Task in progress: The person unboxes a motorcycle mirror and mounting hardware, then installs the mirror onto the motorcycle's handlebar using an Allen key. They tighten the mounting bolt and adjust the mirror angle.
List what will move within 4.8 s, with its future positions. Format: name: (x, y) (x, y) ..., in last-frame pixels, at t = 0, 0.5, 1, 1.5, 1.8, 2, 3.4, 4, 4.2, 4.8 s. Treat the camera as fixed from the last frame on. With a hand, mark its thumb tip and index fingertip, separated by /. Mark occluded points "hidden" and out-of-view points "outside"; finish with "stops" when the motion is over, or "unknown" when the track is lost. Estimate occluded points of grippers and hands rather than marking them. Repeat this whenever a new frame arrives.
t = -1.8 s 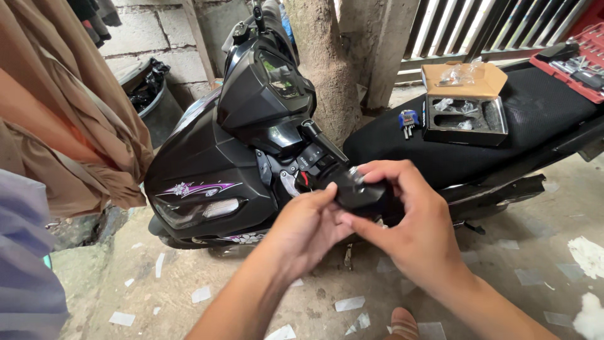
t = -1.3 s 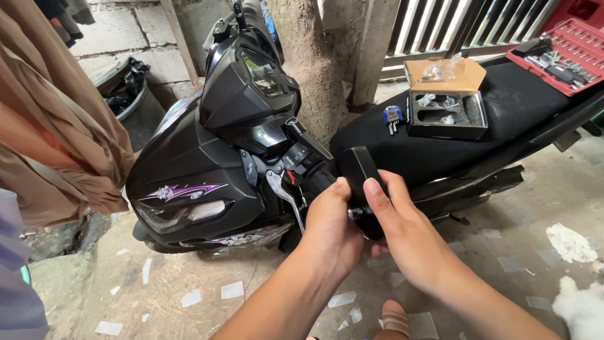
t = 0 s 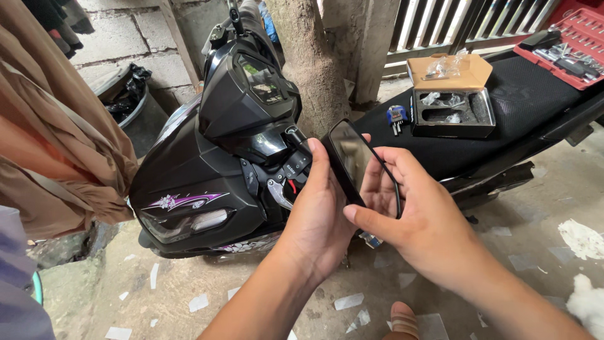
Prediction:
black motorcycle mirror head: (363, 172) (368, 175) (361, 185) (375, 91) (414, 29) (391, 18) (242, 7) (243, 6) (243, 6) (248, 4)
left hand: (309, 143)/(367, 141) (316, 141)/(367, 160) (338, 160)/(370, 163) (377, 86)/(355, 69) (416, 11)/outside outside/(343, 0) (222, 13)/(227, 8) outside/(233, 3) outside/(235, 3) outside
right hand: (347, 216)/(361, 156) (365, 218)/(360, 159) (389, 209)/(358, 147) (409, 66)/(369, 75) (425, 3)/(397, 5) outside outside outside outside outside

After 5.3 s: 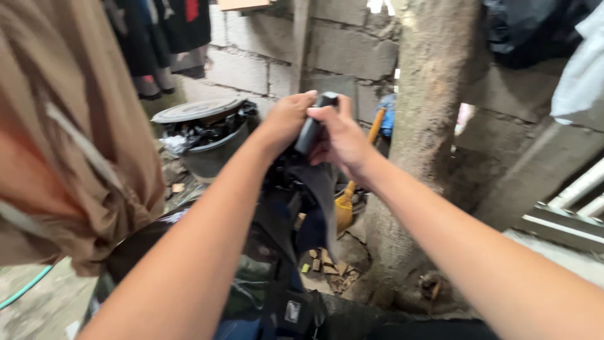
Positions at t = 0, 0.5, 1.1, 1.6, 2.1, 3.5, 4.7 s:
black motorcycle mirror head: (315, 124) (314, 117) (294, 112) (286, 113) (285, 116) (307, 112) (285, 115)
left hand: (316, 88)/(325, 107) (311, 89)/(322, 101) (294, 85)/(302, 99) (294, 103)/(301, 116) (286, 84)/(293, 98) (306, 88)/(315, 103) (280, 91)/(289, 112)
right hand: (312, 107)/(322, 102) (321, 141)/(327, 127) outside/(368, 333) outside outside (328, 124)/(358, 119) (344, 132)/(326, 137)

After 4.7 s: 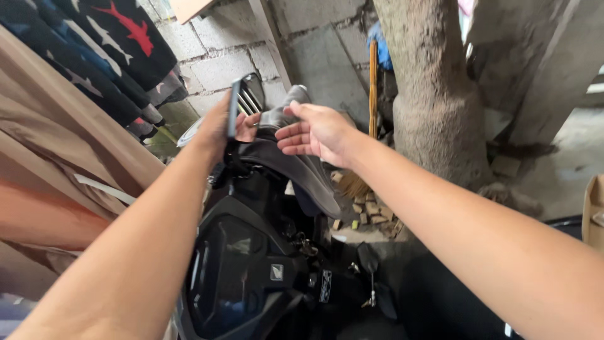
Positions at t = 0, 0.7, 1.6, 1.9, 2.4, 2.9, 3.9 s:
black motorcycle mirror head: (245, 107) (224, 110) (258, 99) (258, 88) (258, 83) (388, 108) outside
left hand: (231, 87)/(249, 103) (219, 92)/(231, 107) (243, 75)/(261, 92) (246, 65)/(271, 80) (247, 59)/(279, 76) (388, 68)/(384, 71) outside
right hand: (295, 103)/(284, 114) (304, 147)/(291, 150) (266, 150)/(258, 145) (266, 78)/(262, 91) (233, 95)/(265, 82) (376, 127)/(385, 99) outside

